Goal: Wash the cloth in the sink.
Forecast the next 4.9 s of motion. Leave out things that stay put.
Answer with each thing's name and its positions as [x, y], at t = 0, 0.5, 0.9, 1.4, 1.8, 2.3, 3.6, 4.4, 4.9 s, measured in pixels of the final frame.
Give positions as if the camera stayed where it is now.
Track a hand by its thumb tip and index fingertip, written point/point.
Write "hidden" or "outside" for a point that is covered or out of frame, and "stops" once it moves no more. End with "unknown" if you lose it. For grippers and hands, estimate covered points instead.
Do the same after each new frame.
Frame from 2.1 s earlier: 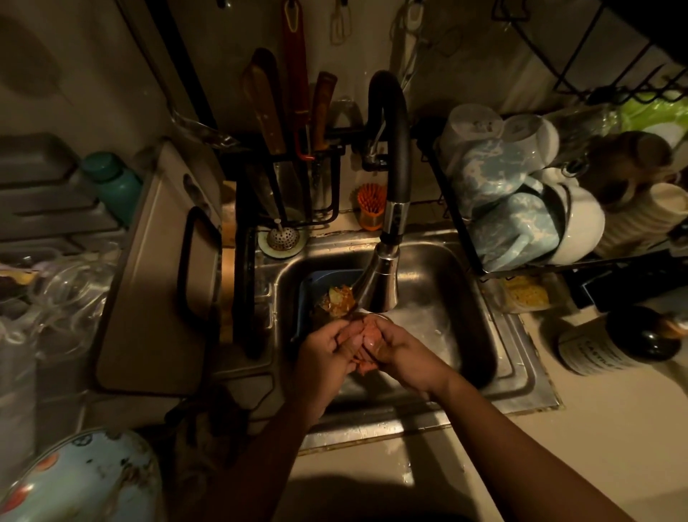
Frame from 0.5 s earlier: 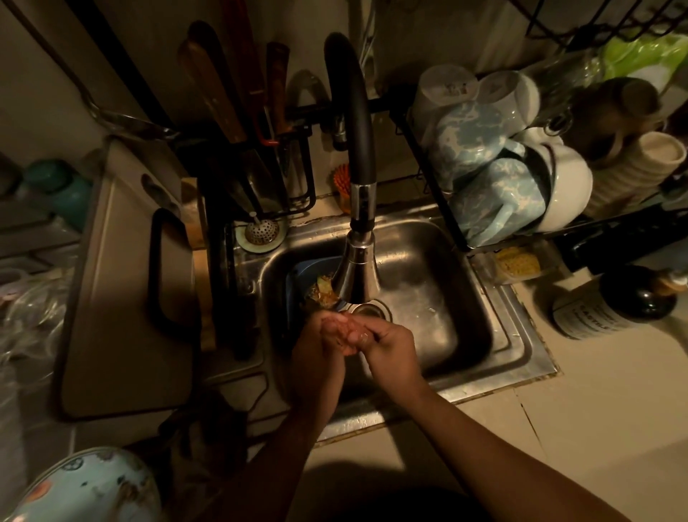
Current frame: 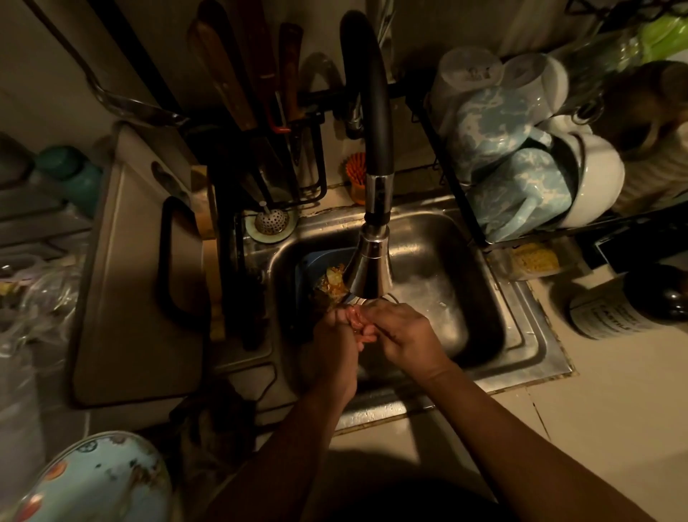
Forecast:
salmon-pink cloth: [359, 324] [379, 314] [369, 321] [375, 313] [371, 324] [382, 326] [398, 312] [405, 315] [409, 318]
left hand: [342, 321]/[361, 317] [372, 329]/[374, 305] [379, 321]/[371, 311] [352, 300]/[352, 283] [352, 304]/[363, 310] [365, 302]/[380, 310] [380, 290]/[379, 284] [396, 309]/[401, 312] [392, 299]/[421, 303]
right hand: [372, 322]/[360, 303] [371, 309]/[378, 283] [371, 323]/[358, 312] [368, 315]/[364, 303] [372, 328]/[371, 331] [388, 329]/[382, 333] [398, 305]/[397, 289] [411, 306]/[394, 305] [418, 311]/[405, 299]

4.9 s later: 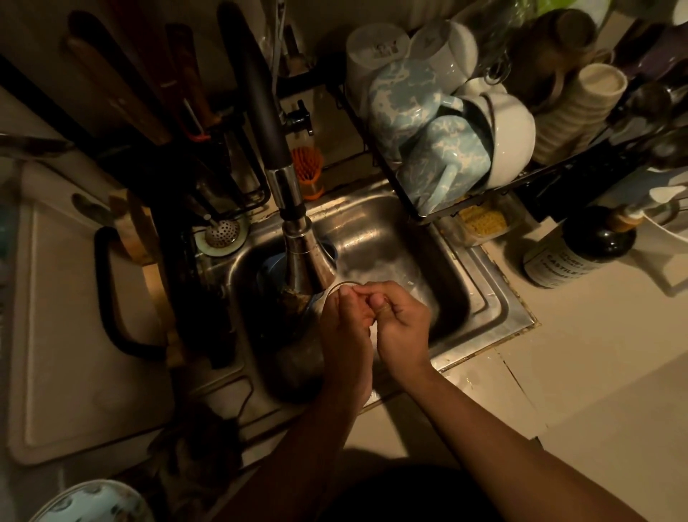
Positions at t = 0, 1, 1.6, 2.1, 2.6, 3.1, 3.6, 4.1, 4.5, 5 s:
salmon-pink cloth: [365, 305] [372, 310] [350, 304] [351, 310] [358, 299] [374, 292] [370, 300] [371, 295] [369, 294] [364, 276]
left hand: [346, 289]/[373, 287] [361, 289]/[365, 290] [332, 290]/[348, 291] [364, 313]/[348, 287] [348, 293]/[351, 286] [360, 279]/[367, 279] [370, 293]/[374, 274] [358, 282]/[375, 274] [357, 281]/[366, 270] [363, 280]/[366, 265]
right hand: [375, 296]/[359, 287] [366, 306]/[360, 298] [361, 282]/[345, 286] [365, 320]/[351, 308] [366, 296]/[355, 299] [381, 288]/[369, 288] [362, 282]/[356, 289] [369, 292]/[370, 303] [368, 288]/[364, 295] [368, 269]/[367, 258]

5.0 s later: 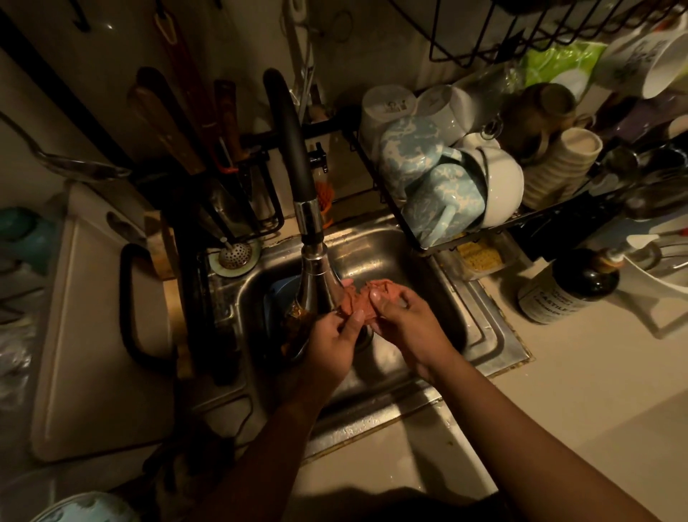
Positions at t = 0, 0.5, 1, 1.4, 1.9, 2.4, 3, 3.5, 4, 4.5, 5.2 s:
salmon-pink cloth: [368, 301] [370, 316] [364, 309] [388, 322] [443, 359] outside hidden hidden hidden hidden hidden
left hand: [368, 304]/[371, 290] [357, 304]/[353, 307] [350, 295]/[360, 297] [394, 320]/[386, 303] [403, 310]/[408, 307] outside unknown
right hand: [372, 295]/[371, 285] [355, 312]/[348, 313] [366, 309]/[362, 297] [384, 311]/[388, 305] [451, 349]/[429, 302] outside unknown

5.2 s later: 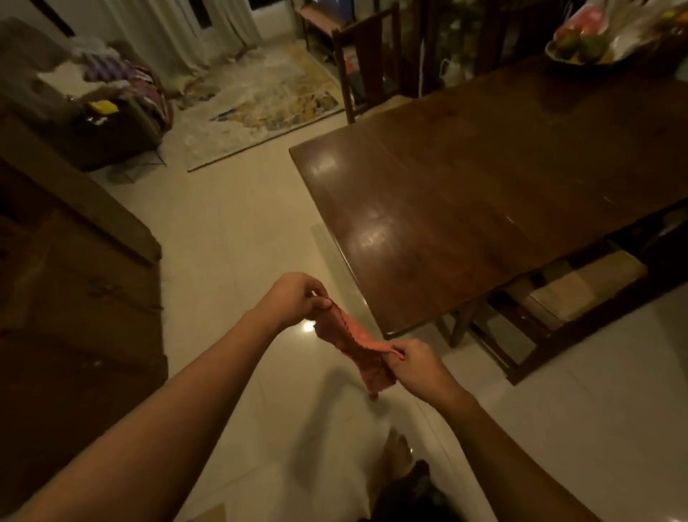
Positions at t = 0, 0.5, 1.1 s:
salmon-pink cloth: [355, 344] [383, 278] [388, 279]
left hand: [329, 303]/[326, 304] [381, 230]/[374, 233] [358, 265]/[381, 252]
right hand: [382, 353]/[375, 359] [413, 274]/[413, 277] [387, 292]/[413, 289]

